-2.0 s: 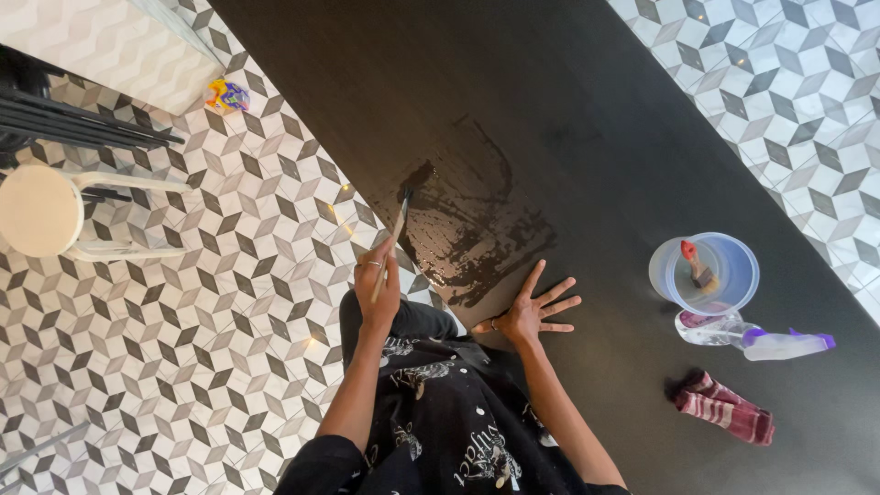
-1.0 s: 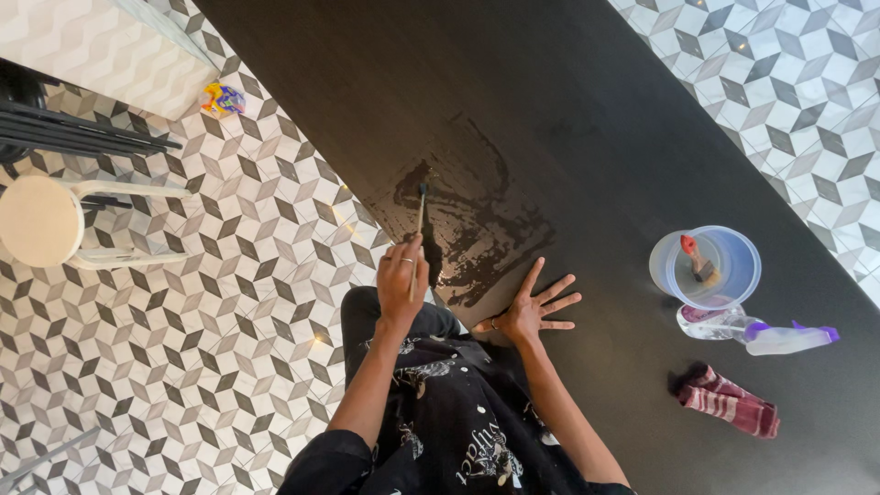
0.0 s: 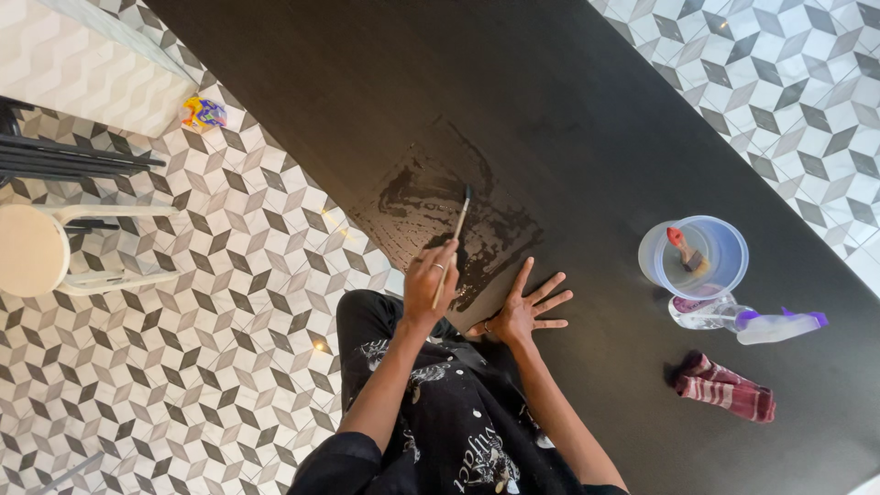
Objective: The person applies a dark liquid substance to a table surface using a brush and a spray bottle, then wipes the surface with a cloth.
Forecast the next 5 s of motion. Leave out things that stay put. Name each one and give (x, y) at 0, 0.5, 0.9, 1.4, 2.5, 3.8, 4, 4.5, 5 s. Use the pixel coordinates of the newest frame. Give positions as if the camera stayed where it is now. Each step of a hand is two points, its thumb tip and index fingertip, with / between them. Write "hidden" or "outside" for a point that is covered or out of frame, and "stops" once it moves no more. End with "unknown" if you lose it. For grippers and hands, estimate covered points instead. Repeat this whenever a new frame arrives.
long thin wooden brush: (452, 247) (461, 235) (428, 185) (513, 259) (463, 296) (430, 337) (425, 339) (417, 348) (415, 330)
left hand: (452, 257)/(455, 241) (459, 240)/(465, 228) (425, 199)/(428, 180) (511, 270)/(517, 251) (461, 302)/(469, 286) (427, 345)/(435, 328) (422, 344)/(430, 329) (416, 355)/(422, 339) (412, 339)/(416, 322)
right hand: (472, 329)/(534, 262) (478, 325)/(532, 262) (472, 325)/(534, 260) (503, 306)/(534, 258) (496, 304)/(540, 244) (479, 313)/(543, 245) (479, 312)/(541, 243) (480, 312)/(545, 245) (483, 312)/(548, 247)

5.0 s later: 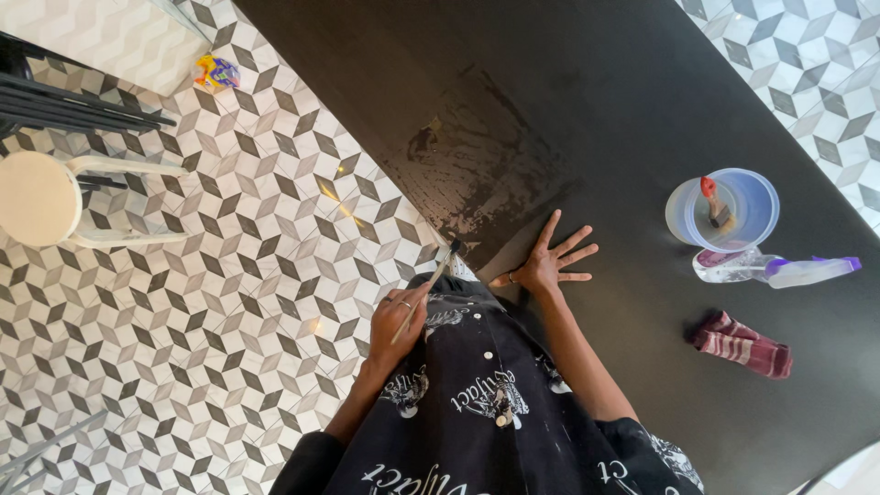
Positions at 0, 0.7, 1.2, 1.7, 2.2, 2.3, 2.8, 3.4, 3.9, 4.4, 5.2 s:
long thin wooden brush: (426, 292) (435, 281) (424, 279) (408, 260) (411, 259) (422, 276) (408, 267) (477, 245) (584, 247) (684, 244) (699, 234)
left hand: (423, 301)/(427, 284) (433, 289)/(438, 273) (423, 283)/(429, 265) (401, 270)/(409, 255) (409, 278)/(411, 258) (422, 291)/(423, 268) (401, 275)/(408, 260) (476, 254)/(482, 237) (587, 255)/(601, 239) (700, 259)/(703, 237) (642, 264)/(660, 237)
right hand: (493, 279)/(562, 213) (495, 278)/(561, 213) (493, 281)/(561, 214) (493, 281)/(561, 213) (493, 280)/(560, 214) (492, 279)/(559, 215) (493, 283)/(559, 215) (496, 281)/(553, 215) (561, 254)/(585, 231) (606, 264)/(622, 256) (757, 247)/(817, 260)

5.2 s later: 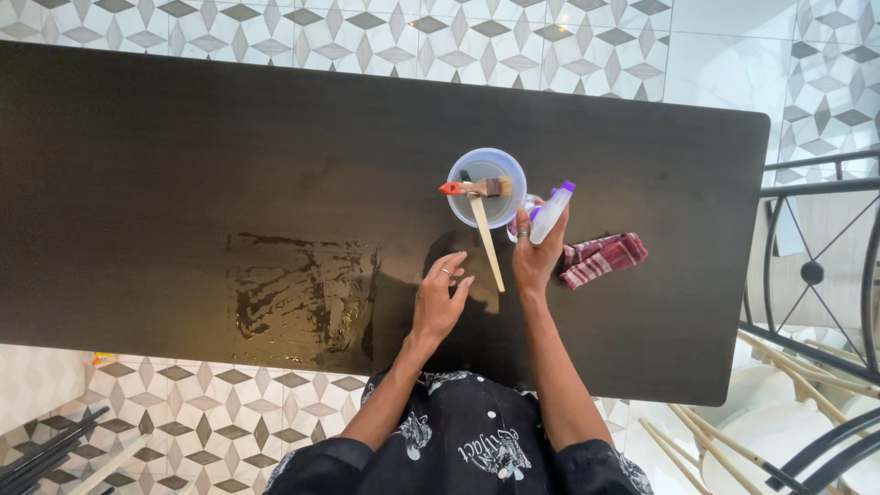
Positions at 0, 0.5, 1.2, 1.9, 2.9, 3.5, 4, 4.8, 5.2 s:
long thin wooden brush: (484, 231) (505, 199) (466, 241) (453, 263) stops
red-tipped wide paintbrush: (476, 188) (494, 159) (452, 212) (434, 240) stops
translucent plastic tub: (485, 188) (505, 159) (462, 209) (445, 233) stops
spray bottle with purple and white head: (540, 217) (548, 251) (496, 316) (446, 305) (403, 298) (405, 288) (403, 318) (418, 296) (420, 320)
left hand: (468, 279)/(464, 252) (482, 175)/(472, 184) (458, 232)/(453, 242) (428, 271)/(437, 283) (414, 300)/(397, 276) (417, 286)/(395, 268) (412, 313)/(395, 306) (431, 298)/(407, 285) (436, 320)/(414, 313)
right hand: (521, 212)/(561, 192) (536, 249)/(568, 226) (480, 311)/(482, 289) (417, 307)/(413, 285) (383, 292)/(389, 282) (383, 287)/(385, 277) (383, 321)/(384, 312) (392, 294)/(396, 284) (405, 326)/(401, 312)

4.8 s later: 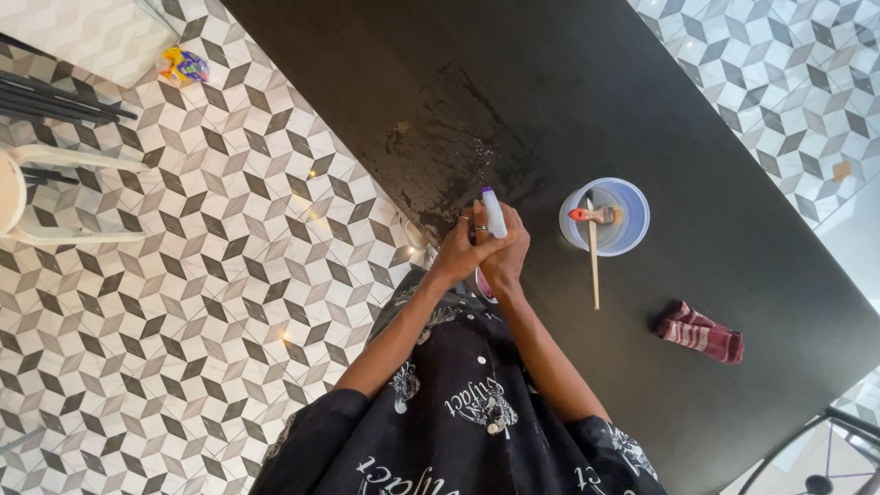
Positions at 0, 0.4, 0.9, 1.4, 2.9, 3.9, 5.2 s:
red-tipped wide paintbrush: (595, 214) (595, 214) (595, 214) (595, 214) (595, 214) (593, 192) (689, 205)
spray bottle with purple and white head: (491, 230) (473, 250) (457, 258) (503, 242) (464, 250) (539, 251) (578, 263)
left hand: (505, 242)/(483, 210) (492, 263)/(468, 239) (477, 264)/(469, 258) (516, 250)/(493, 228) (484, 273)/(460, 240) (559, 200)/(551, 186) (593, 226)/(600, 201)
right hand: (479, 209)/(488, 204) (462, 245)/(468, 230) (445, 248)/(453, 245) (493, 215)/(498, 219) (459, 235)/(468, 227) (527, 244)/(580, 237) (652, 206)/(668, 192)

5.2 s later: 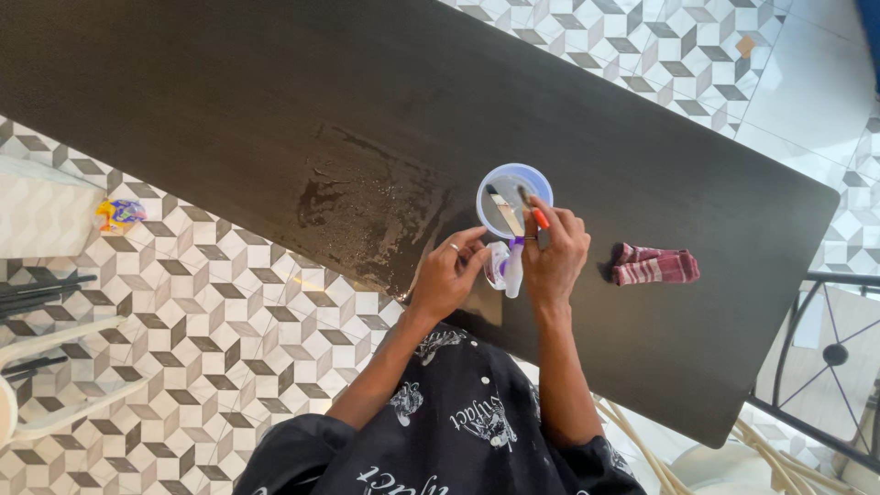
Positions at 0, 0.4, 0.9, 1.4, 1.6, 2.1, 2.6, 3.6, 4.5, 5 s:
red-tipped wide paintbrush: (533, 209) (553, 208) (565, 211) (401, 243) (361, 266) (298, 278) (287, 265) (300, 192) (254, 264) (263, 288)
left hand: (486, 252)/(482, 228) (405, 286)/(403, 276) (371, 297)/(371, 289) (327, 320)/(328, 313) (309, 323)/(311, 318) (262, 267)/(259, 255) (264, 212)/(262, 187) (264, 216)/(250, 187) stops
right hand: (527, 214)/(532, 198) (547, 209)/(552, 208) (570, 214)/(571, 207) (409, 246)/(412, 233) (365, 269)/(366, 259) (313, 288)/(302, 273) (317, 292)/(285, 269) (321, 216)/(299, 194) (277, 288)/(257, 271) (291, 310)/(269, 299)

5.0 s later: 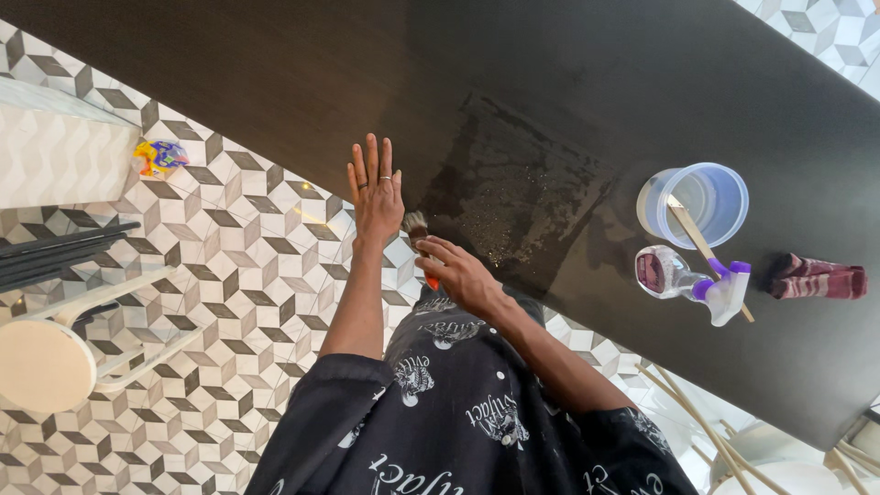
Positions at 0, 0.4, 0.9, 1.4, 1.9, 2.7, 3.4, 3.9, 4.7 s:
red-tipped wide paintbrush: (424, 250) (459, 261) (525, 289) (492, 259) (469, 239) (542, 270) (478, 222) (552, 262) (572, 202)
right hand: (438, 274)/(419, 261) (473, 291)/(457, 276) (541, 323)/(529, 309) (504, 290)/(495, 277) (484, 266)/(474, 259) (551, 303)/(543, 288) (490, 246)/(483, 241) (554, 280)/(551, 277) (564, 232)/(564, 214)

